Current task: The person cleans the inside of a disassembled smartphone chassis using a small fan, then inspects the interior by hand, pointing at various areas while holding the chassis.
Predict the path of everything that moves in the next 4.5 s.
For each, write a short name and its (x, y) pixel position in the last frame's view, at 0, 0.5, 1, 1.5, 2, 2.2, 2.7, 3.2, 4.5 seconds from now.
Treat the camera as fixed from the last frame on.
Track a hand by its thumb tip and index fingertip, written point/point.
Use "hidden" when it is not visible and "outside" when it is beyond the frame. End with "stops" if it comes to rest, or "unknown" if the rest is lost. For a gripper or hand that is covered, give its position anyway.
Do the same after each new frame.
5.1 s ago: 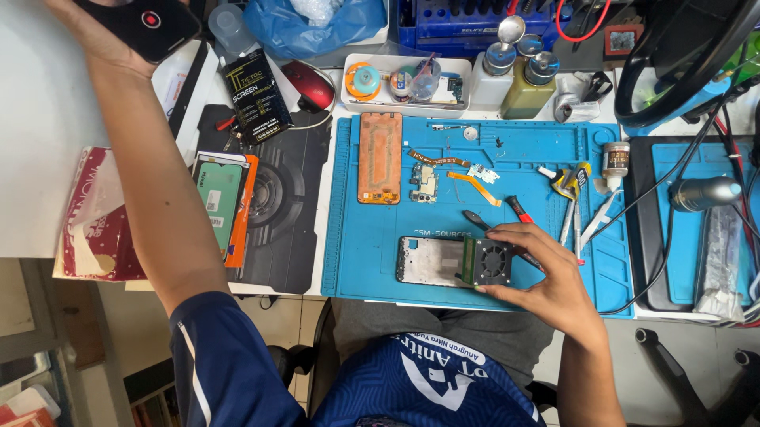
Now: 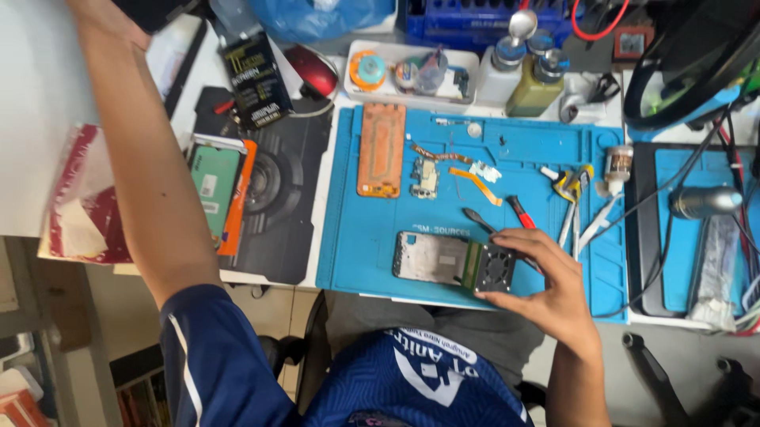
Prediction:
black smartphone: hidden hidden hidden (169, 5) (194, 17) (206, 21) (319, 98) (429, 137) (469, 162)
small green and black fan: (489, 268) (493, 263) (494, 260) (487, 262) (486, 264) (486, 264) (489, 252) (487, 203) hidden
right hand: (481, 295)/(497, 241) (486, 290)/(500, 236) (486, 286)/(501, 231) (482, 290)/(494, 236) (480, 291)/(493, 238) (480, 292)/(493, 239) (480, 279)/(499, 227) (477, 222)/(481, 180) (530, 248)/(535, 181)

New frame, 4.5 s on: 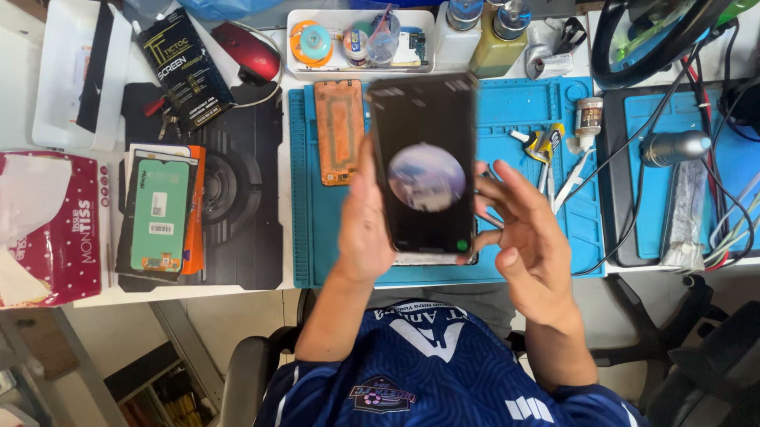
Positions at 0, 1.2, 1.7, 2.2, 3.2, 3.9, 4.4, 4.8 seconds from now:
black smartphone: (425, 166) (41, 98) (171, 64) (173, 70) (153, 61) stops
small green and black fan: hidden (426, 190) (426, 189) (423, 185) (448, 188) (478, 206) (458, 221) (473, 191)
smartphone chassis: (430, 259) (430, 259) (430, 259) (430, 259) (408, 235) (384, 215) (392, 210) (397, 216)
left hand: (351, 174)/(389, 116) outside/(20, 66) (128, 24)/(133, 24) (109, 17)/(135, 60) (392, 273)/(376, 188) (371, 227)/(384, 157) (358, 192)/(399, 149) (368, 192)/(412, 152)
right hand: (503, 248)/(503, 165) (421, 217)/(416, 167) (422, 217)/(417, 168) (422, 213)/(417, 163) (439, 221)/(452, 153) (457, 240)/(504, 171) (431, 246)/(489, 184) (437, 227)/(502, 164)

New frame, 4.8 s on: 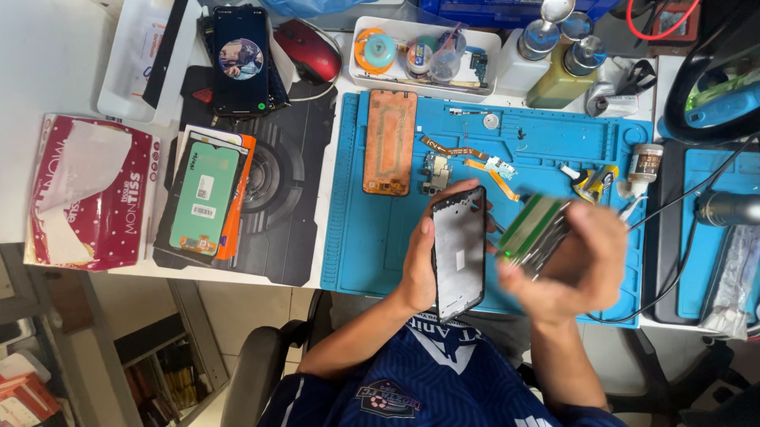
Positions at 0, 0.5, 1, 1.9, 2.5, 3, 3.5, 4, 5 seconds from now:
small green and black fan: (534, 236) (497, 267) (466, 284) (461, 275) (447, 310) (459, 295) (488, 249) (517, 231) (456, 311)
smartphone chassis: (458, 253) (449, 245) (437, 239) (429, 246) (437, 249) (440, 250) (445, 240) (445, 239) (451, 232)
left hand: (424, 219)/(470, 182) (412, 208)/(460, 174) (401, 199)/(453, 169) (407, 185)/(462, 182) (395, 192)/(470, 187) (414, 204)/(469, 188) (419, 201)/(468, 201) (399, 195)/(470, 191) (414, 202)/(477, 203)
right hand: (489, 265)/(569, 214) (470, 300)/(540, 236) (450, 324)/(505, 252) (452, 315)/(486, 255) (446, 337)/(475, 279) (452, 325)/(486, 267) (466, 293)/(516, 237) (477, 267)/(543, 216) (460, 347)/(476, 279)

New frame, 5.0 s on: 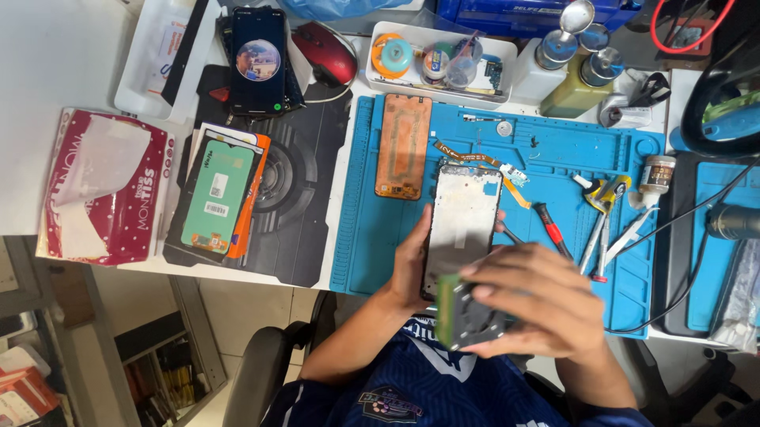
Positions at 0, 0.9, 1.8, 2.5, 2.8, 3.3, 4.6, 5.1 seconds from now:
small green and black fan: (469, 312) (534, 235) (516, 239) (521, 237) (499, 251) (503, 249) (489, 270) (501, 258)
left hand: (426, 203)/(489, 206) (428, 209)/(482, 206) (412, 207)/(473, 202) (422, 210)/(474, 211) (424, 209)/(475, 207) (428, 213)/(475, 207) (422, 219)/(471, 206) (432, 224)/(454, 191)
right hand: (471, 349)/(490, 281) (503, 278)/(552, 221) (497, 283)/(550, 214) (498, 271)/(555, 209) (491, 289)/(532, 223) (491, 287)/(540, 218) (485, 305)/(535, 230) (495, 285)/(546, 209)

